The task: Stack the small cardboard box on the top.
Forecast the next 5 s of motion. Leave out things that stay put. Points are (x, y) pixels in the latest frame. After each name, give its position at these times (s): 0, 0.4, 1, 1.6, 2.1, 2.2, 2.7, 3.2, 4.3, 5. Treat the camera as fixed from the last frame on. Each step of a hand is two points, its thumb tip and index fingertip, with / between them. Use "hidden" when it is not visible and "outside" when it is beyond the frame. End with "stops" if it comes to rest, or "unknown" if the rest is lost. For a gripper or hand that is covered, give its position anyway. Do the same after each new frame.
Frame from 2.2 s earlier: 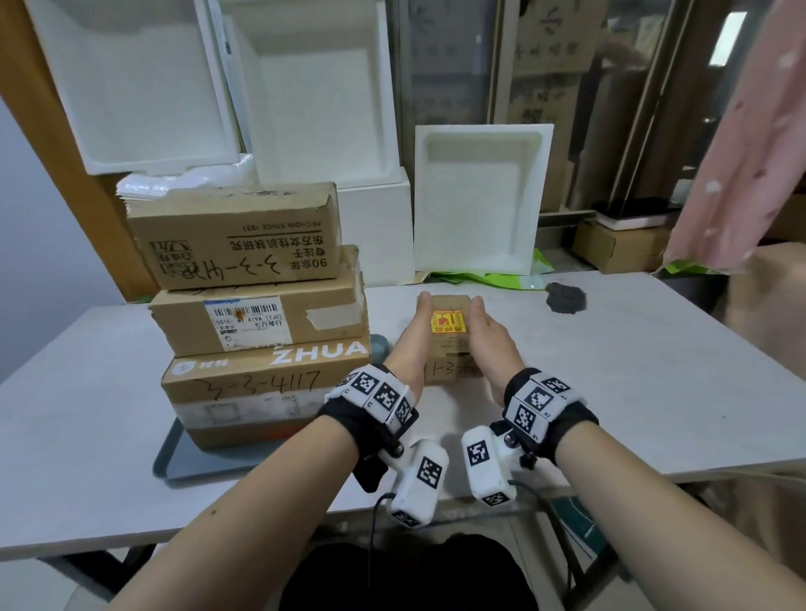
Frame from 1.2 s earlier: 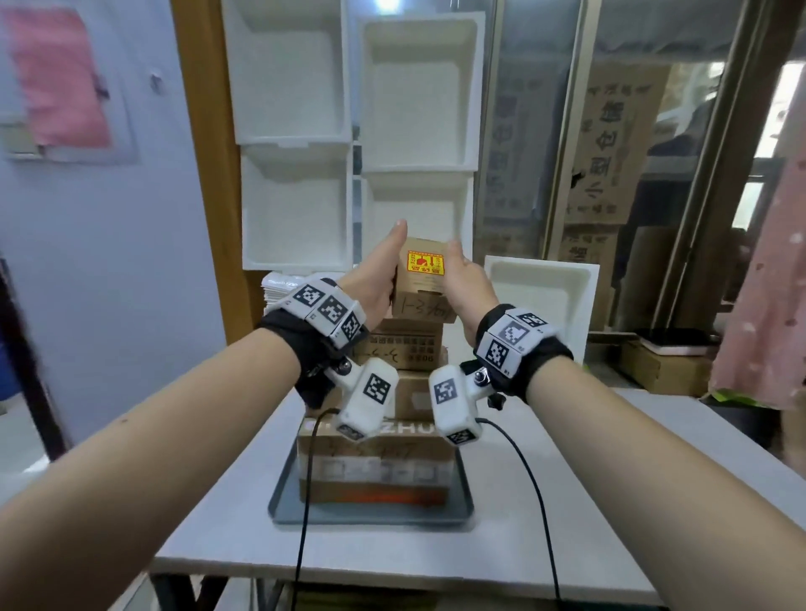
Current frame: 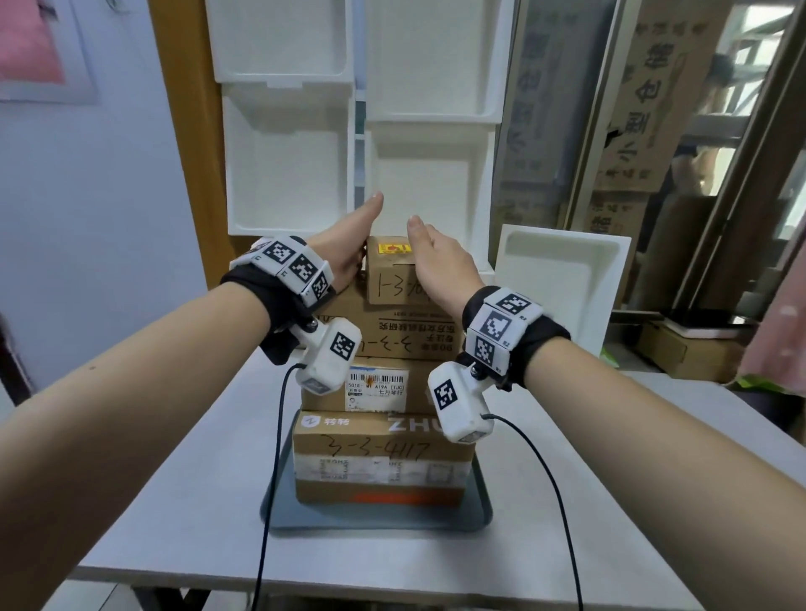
small cardboard box with yellow sticker: (394, 268) (393, 266) (380, 263) (376, 263) (380, 263) (383, 264) (381, 261) (384, 265) (398, 262) (398, 262)
left hand: (387, 187)/(376, 228) (361, 199)/(366, 238) (333, 184)/(347, 230) (322, 191)/(325, 241) (332, 186)/(335, 236) (336, 186)/(338, 237) (337, 184)/(333, 230) (356, 205)/(374, 250) (292, 256)/(309, 286) (296, 275)/(327, 303)
right hand: (412, 216)/(411, 230) (422, 213)/(417, 234) (431, 207)/(432, 223) (418, 176)/(419, 219) (424, 194)/(438, 216) (426, 193)/(440, 215) (431, 203)/(445, 218) (419, 213)/(426, 238) (483, 264)/(452, 290) (474, 285)/(448, 303)

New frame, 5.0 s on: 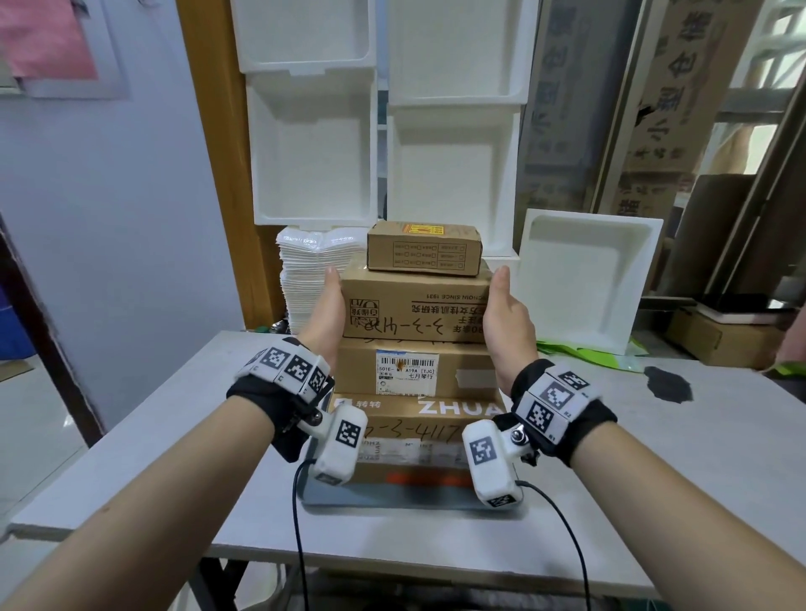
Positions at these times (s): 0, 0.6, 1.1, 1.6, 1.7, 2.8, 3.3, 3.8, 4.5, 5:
small cardboard box with yellow sticker: (423, 248) (423, 248) (423, 248) (495, 250) (497, 249) (504, 253) stops
blue-grey tray: (409, 494) (409, 494) (421, 490) (476, 495) stops
large cardboard box printed ZHUA: (413, 442) (413, 442) (413, 442) (485, 443) (485, 444) (478, 447) stops
cardboard box with barcode label: (417, 370) (417, 370) (417, 370) (496, 372) (497, 373) (483, 375) stops
cardboard box with black Chinese print: (414, 306) (414, 306) (414, 306) (500, 307) stops
left hand: (327, 259)/(355, 288) (289, 340)/(304, 367) (317, 371)/(332, 400) (374, 381)/(399, 402) (376, 382)/(399, 404) (371, 357)/(378, 378) (403, 341)/(440, 365) (393, 327)/(435, 346) (389, 299)/(408, 318) (407, 270)/(452, 286)
right hand: (506, 267)/(476, 287) (533, 341)/(515, 368) (518, 386)/(474, 418) (575, 391)/(526, 418) (575, 392)/(527, 419) (583, 378)/(540, 399) (574, 367)/(532, 390) (589, 349)/(543, 366) (608, 324)/(559, 337) (603, 292)/(548, 312)

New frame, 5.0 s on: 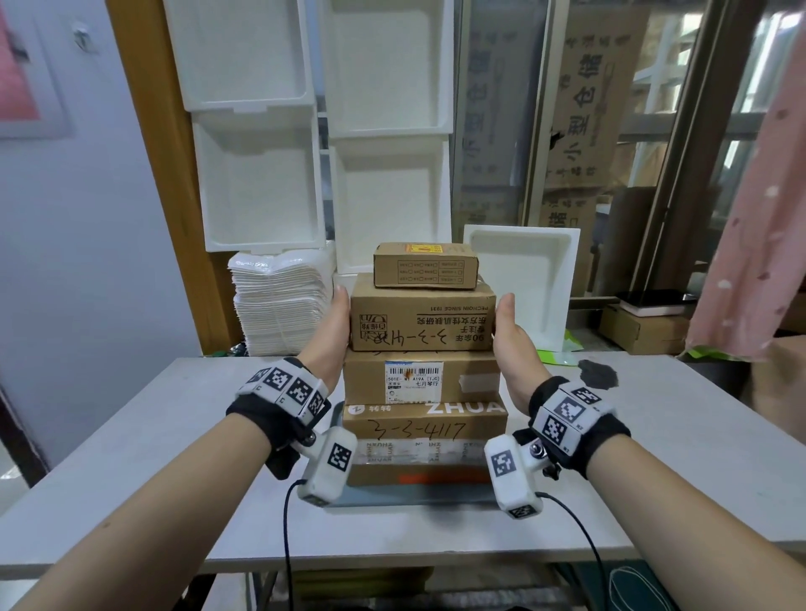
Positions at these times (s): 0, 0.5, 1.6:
left hand: (341, 285)/(384, 297) (335, 268)/(360, 282) (355, 239)/(377, 260)
right hand: (508, 293)/(472, 314) (512, 281)/(483, 299) (486, 243)/(459, 267)

